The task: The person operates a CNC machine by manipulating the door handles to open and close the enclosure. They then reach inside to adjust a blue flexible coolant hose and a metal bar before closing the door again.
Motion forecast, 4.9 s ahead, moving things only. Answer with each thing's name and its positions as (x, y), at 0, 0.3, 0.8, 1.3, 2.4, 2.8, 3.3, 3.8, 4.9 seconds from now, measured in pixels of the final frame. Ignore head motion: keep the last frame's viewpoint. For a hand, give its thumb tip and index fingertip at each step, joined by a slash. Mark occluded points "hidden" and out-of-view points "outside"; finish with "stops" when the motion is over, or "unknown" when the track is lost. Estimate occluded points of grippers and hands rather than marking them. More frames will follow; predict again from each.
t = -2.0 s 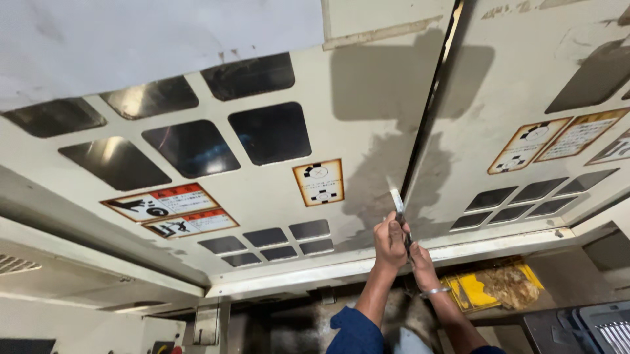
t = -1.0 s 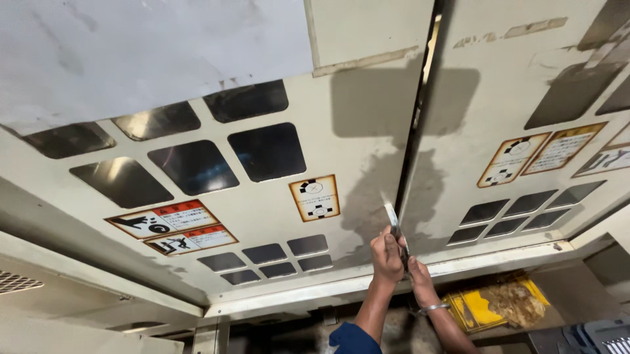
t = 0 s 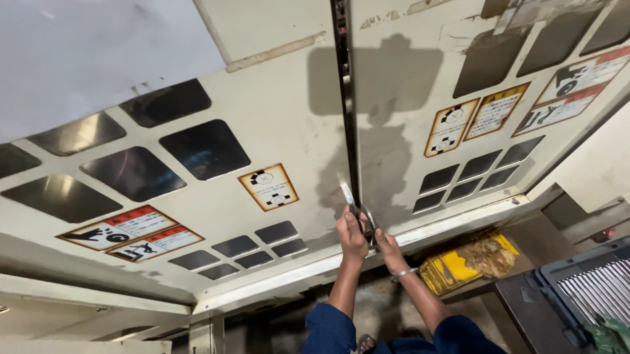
cream sliding machine door with windows and paper sheet: (203, 187) (199, 187) (198, 181) (195, 177) (196, 172) (197, 180) (196, 188) stops
left hand: (347, 214)/(363, 220) (343, 214)/(360, 218) (334, 202)/(355, 205) (337, 198)/(355, 208) (337, 197)/(353, 203) (343, 206)/(353, 211) (348, 214)/(354, 215) (349, 214)/(353, 214) (348, 214)/(351, 209)
right hand: (376, 224)/(373, 241) (373, 226)/(367, 235) (360, 211)/(351, 218) (359, 207)/(356, 224) (357, 205)/(352, 217) (360, 212)/(355, 222) (364, 220)/(362, 232) stops

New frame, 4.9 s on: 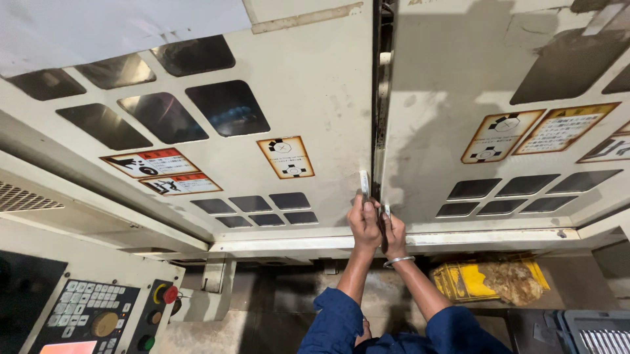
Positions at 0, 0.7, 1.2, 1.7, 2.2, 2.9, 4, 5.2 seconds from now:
cream sliding machine door with windows and paper sheet: (224, 144) (227, 141) (230, 141) (220, 151) (249, 179) stops
cream sliding machine door with windows and warning labels: (532, 132) (534, 130) (540, 130) (451, 202) stops
plain steel rod: hidden hidden hidden hidden hidden hidden outside (548, 343)
plain steel rod: hidden hidden hidden hidden hidden hidden outside (541, 337)
left hand: (368, 202)/(373, 197) (369, 200)/(374, 199) (373, 200)/(377, 204) (378, 209)/(381, 211) (502, 292)/(499, 281) outside outside (517, 321)/(523, 329)
right hand: (386, 213)/(381, 224) (386, 212)/(379, 220) (389, 212)/(383, 220) (408, 260)/(411, 248) outside outside outside (554, 327)/(549, 316)

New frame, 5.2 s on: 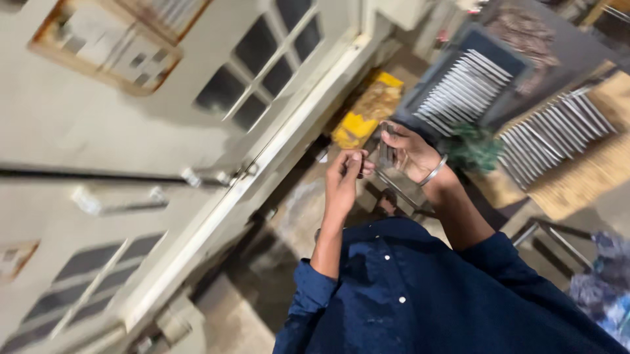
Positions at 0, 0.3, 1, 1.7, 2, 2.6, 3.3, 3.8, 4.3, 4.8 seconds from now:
plain steel rod: (390, 146) (323, 185) (267, 204) (270, 197) (274, 199) (277, 206) (282, 211) (270, 206) (284, 185) (270, 184)
plain steel rod: (384, 146) (317, 187) (264, 207) (266, 200) (271, 201) (272, 208) (281, 213) (259, 223) (255, 230) (273, 222)
left hand: (357, 154)/(367, 154) (295, 188)/(308, 184) (245, 240)/(246, 235) (249, 233)/(243, 233) (252, 234)/(247, 233) (258, 241)/(249, 243) (268, 232)/(238, 228) (261, 242)/(244, 234) (227, 256)/(235, 235) (244, 240)/(254, 221)
right hand: (385, 132)/(380, 124) (314, 187)/(310, 160) (257, 202)/(252, 191) (261, 193)/(257, 180) (264, 194)/(262, 183) (268, 202)/(265, 188) (277, 196)/(276, 195) (267, 210)/(258, 196) (282, 183)/(279, 161) (265, 186)/(265, 149)

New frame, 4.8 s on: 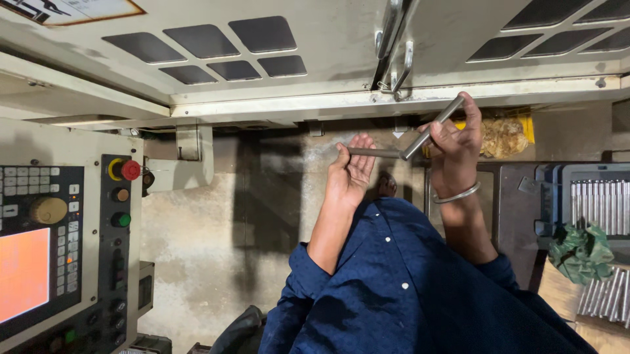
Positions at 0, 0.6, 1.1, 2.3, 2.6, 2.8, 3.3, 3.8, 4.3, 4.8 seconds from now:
cream sliding machine door with windows and paper sheet: (182, 12) (182, 12) (182, 12) outside outside outside outside outside outside outside
cream sliding machine door with windows and warning labels: (517, 28) (517, 28) (517, 28) outside outside outside outside outside outside outside
plain steel rod: (433, 127) (403, 151) (406, 126) hidden hidden hidden hidden hidden hidden hidden
plain steel rod: (374, 152) (345, 167) (348, 149) (376, 72) stops
left hand: (338, 143)/(359, 136) (333, 140)/(340, 133) (342, 106)/(349, 100) (373, 50)/(384, 46) (379, 50)/(388, 48) (379, 51)/(387, 49) (380, 48)/(390, 47) (379, 45)/(389, 45) (381, 44)/(391, 41) (380, 45)/(390, 39)
right hand: (434, 125)/(462, 94) (408, 145)/(398, 148) (414, 115)/(401, 117) (358, 99)/(364, 67) (361, 98)/(364, 76) stops

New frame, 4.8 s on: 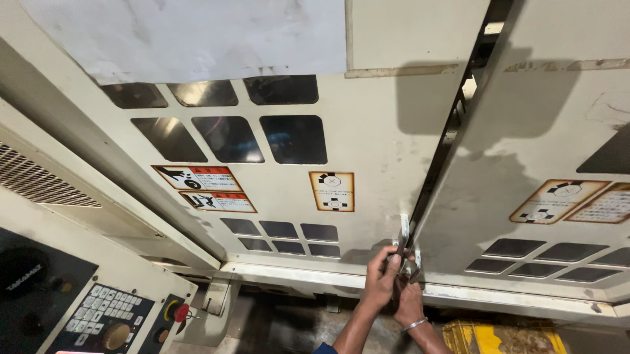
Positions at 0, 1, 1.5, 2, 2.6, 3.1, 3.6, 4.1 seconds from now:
cream sliding machine door with windows and paper sheet: (276, 169) (275, 171) (274, 170) (274, 170) (272, 170) (273, 170) (243, 169) (170, 191)
cream sliding machine door with windows and warning labels: (576, 199) (579, 200) (578, 199) (578, 199) (577, 199) (576, 200) outside outside
plain steel rod: hidden hidden hidden hidden hidden hidden (432, 281) (579, 286)
plain steel rod: (398, 272) (399, 274) (399, 274) (399, 274) (398, 275) (397, 275) (363, 256) (287, 269)
left hand: (399, 255)/(407, 252) (399, 256)/(406, 253) (399, 256)/(406, 252) (399, 256)/(406, 253) (398, 256)/(405, 252) (397, 256)/(404, 253) (372, 255)/(378, 256) (268, 249)/(274, 244)
right hand: (386, 290)/(386, 269) (382, 292)/(385, 274) (383, 287)/(386, 273) (385, 287)/(385, 271) (383, 287)/(385, 271) (381, 288)/(386, 270) (421, 285)/(428, 265) (558, 290)/(595, 273)

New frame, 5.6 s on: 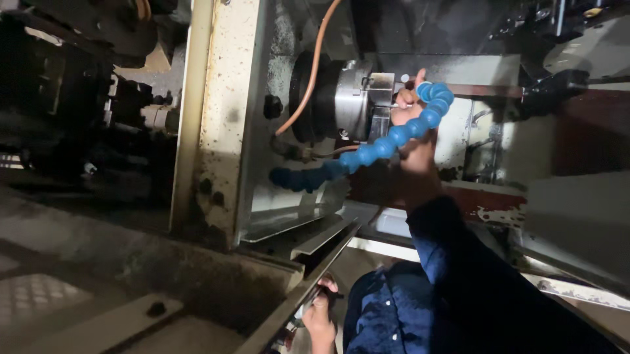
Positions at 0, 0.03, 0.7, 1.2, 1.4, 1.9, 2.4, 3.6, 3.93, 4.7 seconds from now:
plain steel rod: hidden hidden hidden hidden (333, 289) (490, 261) outside hidden hidden hidden
shiny machined steel rod: (402, 105) (402, 106) (411, 143) (417, 169) (419, 180) (581, 333) outside outside outside outside
left hand: (318, 295)/(329, 284) (319, 296)/(330, 286) (326, 302)/(336, 294) (325, 295)/(336, 288) (321, 293)/(333, 288) (509, 304)/(484, 275) outside outside outside outside
right hand: (427, 84)/(414, 79) (430, 85)/(417, 81) (425, 102)/(416, 103) (405, 115)/(398, 121) (439, 116)/(431, 123) (521, 280)/(509, 281) outside outside outside outside

